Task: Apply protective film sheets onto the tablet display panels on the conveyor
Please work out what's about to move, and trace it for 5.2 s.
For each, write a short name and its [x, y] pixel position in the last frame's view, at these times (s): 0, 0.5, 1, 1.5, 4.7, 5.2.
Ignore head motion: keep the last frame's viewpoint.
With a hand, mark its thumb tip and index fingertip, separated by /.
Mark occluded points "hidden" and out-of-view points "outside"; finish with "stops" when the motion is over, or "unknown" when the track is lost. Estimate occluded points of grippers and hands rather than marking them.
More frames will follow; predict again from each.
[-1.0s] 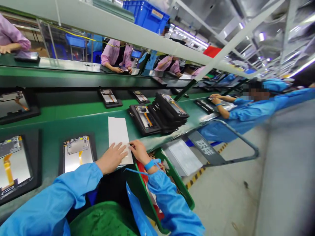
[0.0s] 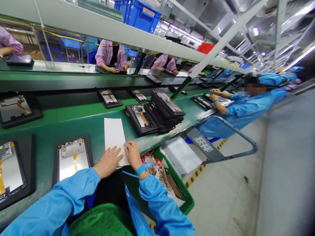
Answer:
small translucent tape strip: [125, 146] [121, 142] [69, 155] [68, 155] hidden hidden
left hand: [119, 165]/[124, 156] [120, 166]/[124, 156] [54, 180]/[64, 167] [60, 171]/[71, 158] outside unknown
right hand: [127, 148]/[124, 145] [124, 142]/[123, 143] [71, 154]/[71, 156] [71, 152]/[71, 154] unknown

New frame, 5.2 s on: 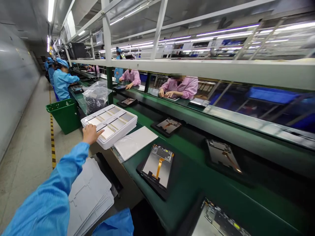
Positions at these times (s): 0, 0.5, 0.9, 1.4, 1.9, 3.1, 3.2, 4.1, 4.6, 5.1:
flat silver-white rectangular pack with black edge: hidden [129, 165] outside outside outside outside hidden outside outside outside
tan adhesive liner strips: hidden [141, 164] outside outside outside hidden hidden hidden hidden hidden
left hand: [103, 130]/[97, 129] [129, 154]/[126, 147] outside outside outside outside unknown

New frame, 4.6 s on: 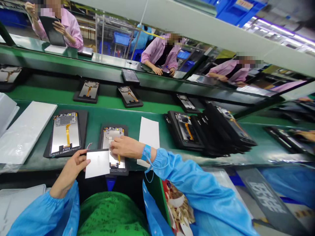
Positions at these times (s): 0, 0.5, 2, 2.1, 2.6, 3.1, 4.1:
flat silver-white rectangular pack with black edge: [97, 163] [113, 156] [112, 154] stops
left hand: [93, 160]/[89, 152] [110, 151]/[105, 143] [107, 149]/[106, 140] [106, 149]/[105, 140] [106, 150]/[107, 140] [107, 149]/[103, 139] [108, 149]/[106, 141]
right hand: [115, 152]/[116, 152] [123, 146]/[122, 147] [125, 164]/[121, 157] [125, 163]/[121, 157] [125, 163]/[121, 158] [125, 163]/[121, 158] [122, 164]/[119, 157]

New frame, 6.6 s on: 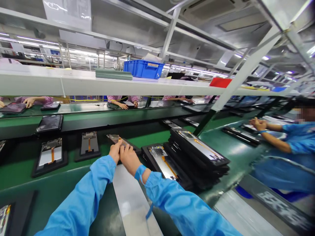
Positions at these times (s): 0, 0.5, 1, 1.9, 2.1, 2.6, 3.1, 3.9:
open tablet with orange cable on black foam pad: [121, 144] outside outside stops
small translucent tape strip: hidden hidden hidden hidden hidden [140, 212] outside [64, 222]
left hand: [125, 137]/[125, 142] outside outside outside outside outside outside outside/[65, 232]
right hand: [125, 152]/[123, 145] outside outside [143, 212]/[139, 209] [144, 214]/[138, 207] [144, 212]/[143, 216] [93, 232]/[98, 224] [68, 220]/[70, 220]

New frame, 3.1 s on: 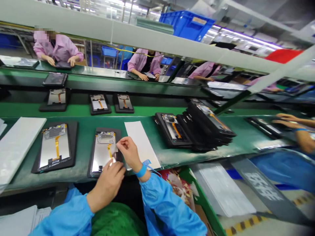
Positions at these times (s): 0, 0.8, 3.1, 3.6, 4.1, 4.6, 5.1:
flat silver-white rectangular pack with black edge: hidden hidden [23, 163] [113, 167] [118, 170] [121, 169] [127, 171]
small translucent tape strip: [114, 147] [100, 140] hidden hidden hidden hidden hidden
tan adhesive liner strips: hidden hidden [39, 148] [123, 163] [127, 165] [124, 174] [120, 179]
left hand: [126, 177]/[131, 170] [94, 153]/[101, 144] [13, 157]/[14, 153] [111, 156]/[112, 153] [120, 158]/[120, 152] [119, 156]/[122, 152] [127, 160]/[127, 153]
right hand: [120, 144]/[123, 142] [102, 140]/[103, 140] [106, 142]/[103, 139] [129, 177]/[124, 175] [131, 181]/[128, 184] [134, 181]/[126, 179] [123, 189]/[121, 191]

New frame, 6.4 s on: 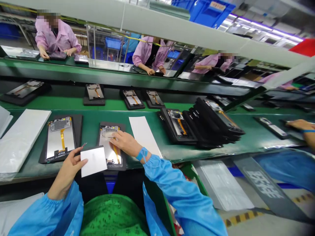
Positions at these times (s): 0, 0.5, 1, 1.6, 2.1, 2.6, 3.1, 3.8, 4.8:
open tablet with orange cable on black foam pad: [132, 99] [132, 99] [132, 99] [132, 99] [132, 99] [132, 99] [132, 99] [132, 99] [162, 96]
open tablet with orange cable on black foam pad: [111, 146] [111, 146] [111, 146] [111, 146] [111, 146] [111, 146] [111, 146] [111, 146] [96, 97]
flat silver-white rectangular pack with black edge: [133, 100] [133, 100] [133, 100] [133, 100] [133, 100] [133, 100] [133, 100] [133, 100] [163, 97]
flat silver-white rectangular pack with black edge: [94, 161] [109, 151] [110, 149] [110, 150] [109, 149] [109, 149] [109, 149] [109, 150] [95, 99]
left hand: [89, 160]/[83, 147] [107, 147]/[103, 138] [106, 146]/[104, 136] [104, 146]/[103, 138] [105, 145]/[104, 136] [105, 145]/[105, 137] [105, 145]/[105, 136] [103, 146]/[99, 138] [90, 92]/[84, 94]
right hand: [115, 141]/[113, 141] [122, 138]/[118, 133] [120, 161]/[117, 154] [120, 161]/[117, 148] [119, 161]/[116, 148] [120, 160]/[116, 149] [119, 160]/[115, 149] [120, 160]/[116, 149] [154, 106]/[156, 104]

